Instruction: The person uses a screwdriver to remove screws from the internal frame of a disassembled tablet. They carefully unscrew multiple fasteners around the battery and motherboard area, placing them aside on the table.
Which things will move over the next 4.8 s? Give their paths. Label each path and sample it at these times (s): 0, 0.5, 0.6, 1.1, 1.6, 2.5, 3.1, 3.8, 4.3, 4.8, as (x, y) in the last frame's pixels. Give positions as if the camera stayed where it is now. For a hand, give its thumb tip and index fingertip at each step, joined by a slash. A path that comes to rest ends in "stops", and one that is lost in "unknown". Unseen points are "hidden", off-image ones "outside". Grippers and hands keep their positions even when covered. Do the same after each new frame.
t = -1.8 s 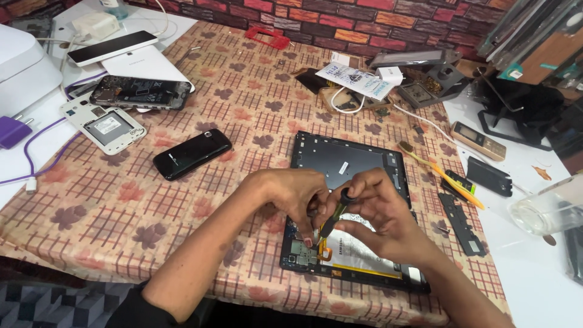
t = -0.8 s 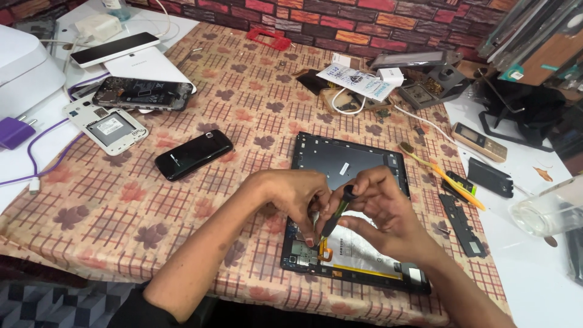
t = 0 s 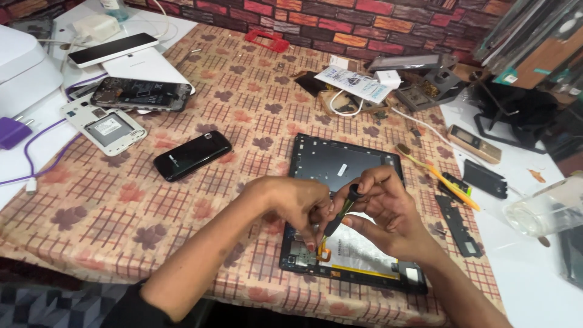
black and green screwdriver: (341, 213) (353, 212) (354, 212) (332, 209) (324, 210) (321, 210) (318, 209) (312, 215) (312, 212) (309, 204)
left hand: (311, 250)/(314, 240) (308, 246)/(321, 246) (302, 239)/(325, 248) (310, 206)/(315, 196) (297, 232)/(315, 205) (306, 222)/(313, 206) (294, 232)/(311, 201) (287, 230)/(312, 201) (275, 243)/(313, 200) (275, 241)/(292, 208)
right hand: (347, 221)/(359, 191) (358, 219)/(378, 188) (359, 219)/(379, 188) (331, 221)/(355, 189) (323, 223)/(345, 190) (318, 226)/(338, 193) (313, 222)/(330, 188) (312, 232)/(327, 201) (310, 227)/(323, 195) (308, 224)/(319, 183)

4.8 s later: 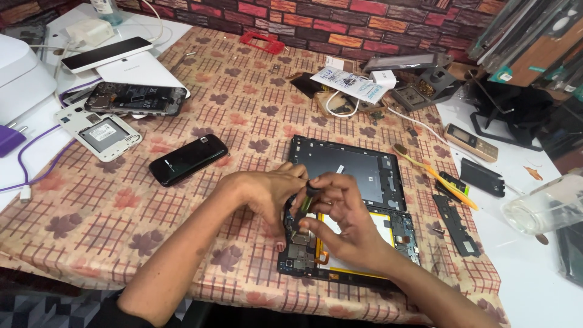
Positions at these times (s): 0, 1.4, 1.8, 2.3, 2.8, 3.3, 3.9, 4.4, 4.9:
black and green screwdriver: (303, 206) (281, 236) (273, 242) (334, 171) (347, 168) (332, 199) (328, 209) (324, 217) (323, 222)
left hand: (271, 243)/(288, 209) (278, 215)/(313, 184) (295, 198)/(308, 175) (294, 190)/(300, 174) (299, 194)/(301, 186) (301, 229)/(312, 207) (295, 254)/(306, 223) (295, 252)/(303, 226) (301, 246)/(304, 231)
right hand: (303, 225)/(312, 184) (294, 248)/(270, 205) (296, 246)/(268, 222) (337, 184)/(335, 152) (346, 180)/(342, 139) (324, 217)/(347, 171) (320, 233)/(338, 189) (321, 241)/(335, 197) (329, 244)/(333, 207)

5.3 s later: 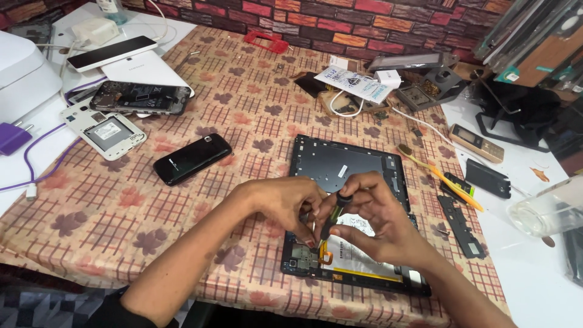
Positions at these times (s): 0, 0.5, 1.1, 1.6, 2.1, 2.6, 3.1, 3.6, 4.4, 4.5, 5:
black and green screwdriver: (333, 215) (342, 210) (390, 169) (342, 201) (355, 195) (355, 199) (342, 194) stops
left hand: (307, 247)/(305, 233) (305, 252)/(317, 241) (325, 186)/(331, 176) (315, 221)/(328, 195) (284, 276)/(336, 188) (285, 269)/(338, 180) (283, 272)/(333, 188) (284, 270)/(333, 178) (300, 254)/(334, 190) (304, 250)/(332, 189) (311, 219)/(323, 208)
right hand: (336, 233)/(344, 194) (342, 224)/(360, 187) (384, 181)/(434, 155) (340, 216)/(361, 178) (357, 204)/(364, 167) (360, 207)/(367, 167) (340, 203)/(356, 166) (339, 204)/(356, 167) (341, 204)/(359, 173) (342, 204)/(357, 172) (339, 209)/(356, 173)

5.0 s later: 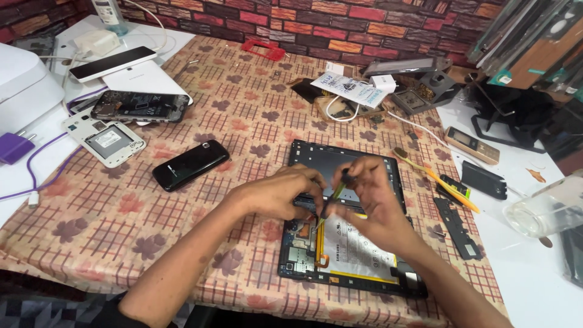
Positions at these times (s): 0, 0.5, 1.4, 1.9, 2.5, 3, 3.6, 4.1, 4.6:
black and green screwdriver: (334, 196) (335, 196) (333, 198) (359, 175) (367, 170) (370, 171) (338, 192) (332, 203) (335, 201)
left hand: (307, 223)/(318, 212) (302, 233)/(314, 222) (305, 234)/(314, 220) (305, 241)/(307, 228) (306, 238)/(303, 228) (307, 236)/(309, 226) (304, 232)/(313, 221) (305, 232)/(302, 212) (300, 235)/(310, 224)
right hand: (333, 212)/(348, 176) (333, 211)/(348, 174) (333, 215)/(347, 178) (356, 182)/(384, 147) (365, 176)/(395, 143) (366, 178)/(397, 144) (333, 205)/(353, 169) (333, 217)/(344, 186) (338, 212)/(351, 182)

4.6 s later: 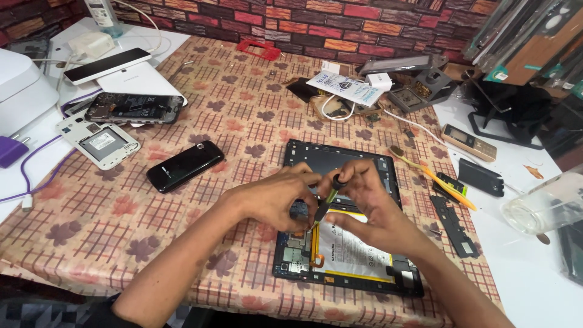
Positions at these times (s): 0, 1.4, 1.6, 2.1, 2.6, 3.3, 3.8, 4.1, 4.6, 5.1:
black and green screwdriver: (327, 201) (372, 161) (371, 163) (370, 163) (366, 173) (346, 209) (450, 145) (446, 150) (353, 168) (317, 262)
small silver metal shield plate: (296, 258) (305, 247) (311, 240) (317, 236) (313, 237) (320, 234) (422, 174) (418, 185) stops
left hand: (294, 236)/(304, 225) (309, 217)/(310, 211) (315, 206)/(320, 202) (314, 207)/(325, 201) (316, 203)/(320, 193) (296, 168)/(301, 160) (289, 240)/(313, 204) (279, 245)/(311, 215) (283, 243)/(300, 209) (296, 189)/(296, 188)
right hand: (331, 212)/(342, 182) (375, 165)/(407, 136) (374, 162)/(408, 135) (373, 162)/(405, 134) (365, 183)/(361, 148) (326, 230)/(320, 209) (442, 153)/(430, 144) (441, 157)/(442, 141) (364, 176)/(345, 143) (319, 272)/(292, 260)

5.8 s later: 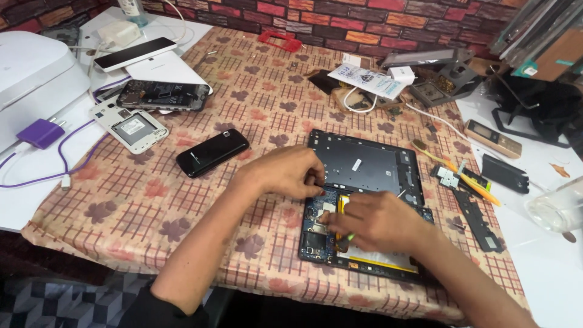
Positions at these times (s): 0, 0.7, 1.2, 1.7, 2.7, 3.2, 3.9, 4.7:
black and green screwdriver: (347, 239) (354, 191) (345, 191) (346, 193) (504, 101) (466, 153) (476, 156) (458, 169)
small silver metal shield plate: (447, 177) (447, 177) (447, 177) (447, 177) (447, 177) (442, 173) (457, 184) (452, 194)
left hand: (315, 195)/(315, 186) (311, 195)/(313, 188) (303, 215)/(314, 186) (306, 207)/(313, 184) (309, 157)/(310, 152) (313, 154)/(314, 148) (341, 209)/(340, 194) (331, 230)/(330, 224)
right hand: (335, 232)/(332, 221) (360, 199)/(341, 191) (337, 198)/(335, 187) (347, 198)/(335, 188) (496, 112)/(502, 81) (449, 171)/(473, 165) (469, 170)/(469, 171) (465, 179)/(465, 170)

